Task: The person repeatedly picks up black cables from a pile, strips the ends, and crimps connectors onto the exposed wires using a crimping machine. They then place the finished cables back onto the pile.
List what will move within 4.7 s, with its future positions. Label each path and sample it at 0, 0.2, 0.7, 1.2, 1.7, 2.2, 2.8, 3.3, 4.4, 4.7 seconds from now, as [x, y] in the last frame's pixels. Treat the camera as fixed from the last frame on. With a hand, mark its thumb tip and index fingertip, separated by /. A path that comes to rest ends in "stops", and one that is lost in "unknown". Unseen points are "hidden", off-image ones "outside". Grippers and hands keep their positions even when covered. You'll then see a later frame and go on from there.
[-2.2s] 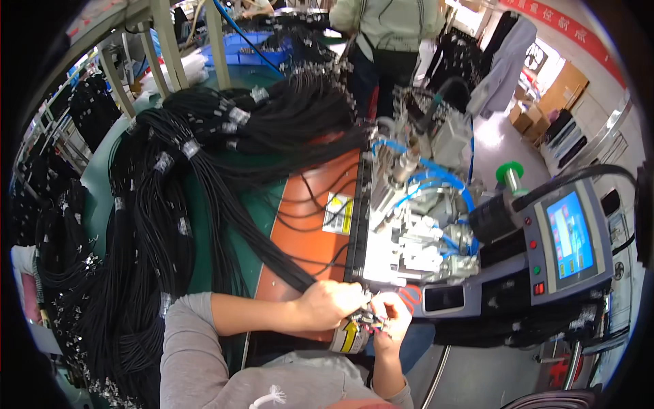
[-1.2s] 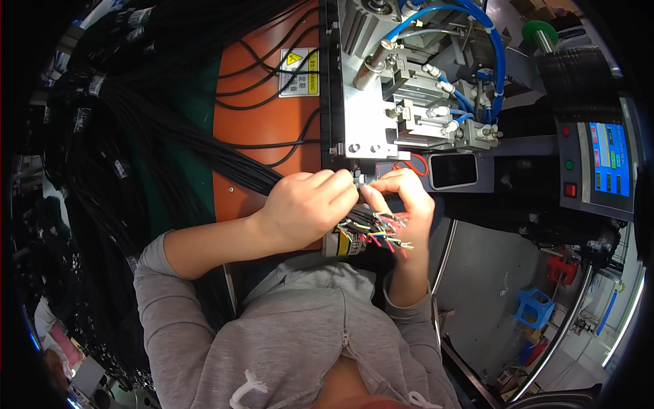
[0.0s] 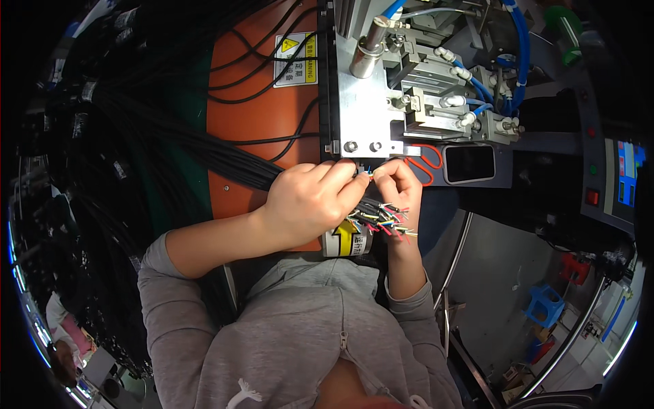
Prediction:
single black cable: hidden hidden hidden hidden hidden [366, 191] [370, 194] [372, 190] [363, 170] [357, 175]
left hand: [346, 191]/[364, 174] [346, 190]/[360, 176] [335, 190]/[339, 178] [342, 200]/[356, 189] [346, 206]/[358, 185] [349, 212]/[349, 194] [348, 210]/[353, 196] [344, 206]/[365, 187] [344, 190]/[357, 176] [330, 193]/[337, 179]
right hand: [373, 173]/[376, 179] [374, 169]/[373, 170] [377, 170]/[380, 171] [380, 217]/[386, 206] [368, 204]/[377, 192] [370, 189]/[379, 181] [376, 191]/[388, 187] [381, 194]/[388, 192] [372, 170]/[378, 166] [377, 171]/[379, 171]

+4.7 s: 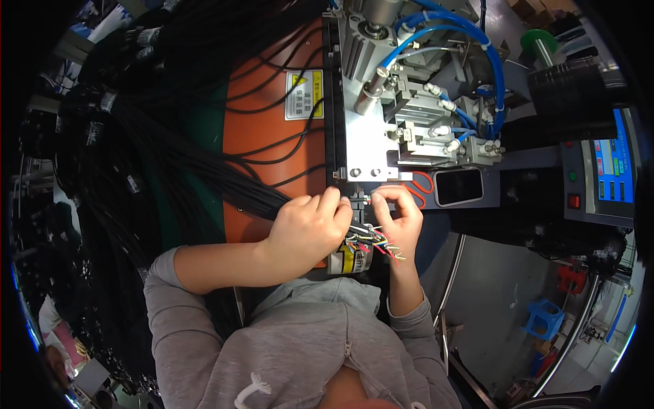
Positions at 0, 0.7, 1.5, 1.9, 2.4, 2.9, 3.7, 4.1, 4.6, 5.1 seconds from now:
single black cable: hidden [362, 222] [368, 211] [365, 206] [364, 198] [365, 198] hidden hidden hidden hidden
single black cable: hidden hidden hidden hidden hidden hidden [369, 218] [370, 214] [365, 209] [365, 201]
left hand: [333, 215]/[340, 202] [344, 228]/[356, 219] [357, 224]/[358, 208] [345, 223]/[355, 205] [345, 220]/[364, 201] [347, 210]/[360, 199] [352, 232]/[361, 206] [357, 224]/[357, 207] [347, 217]/[352, 208] [346, 223]/[366, 205]
right hand: [374, 196]/[376, 196] [365, 242]/[365, 227] [367, 210]/[374, 202] [373, 211]/[385, 210] [374, 197]/[378, 202] [373, 197]/[374, 201] [365, 223]/[377, 214] [367, 217]/[381, 194] [371, 206]/[382, 204] [377, 200]/[380, 201]

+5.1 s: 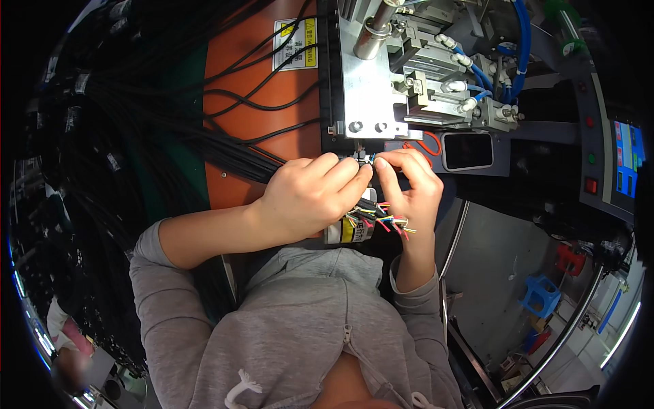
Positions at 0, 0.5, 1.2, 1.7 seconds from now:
left hand: [344, 187]/[367, 167] [343, 181]/[355, 162] [347, 173]/[361, 159] [337, 181]/[350, 164]
right hand: [380, 161]/[383, 163] [375, 160]/[378, 160] [378, 156]/[376, 160] [378, 195]/[377, 183]

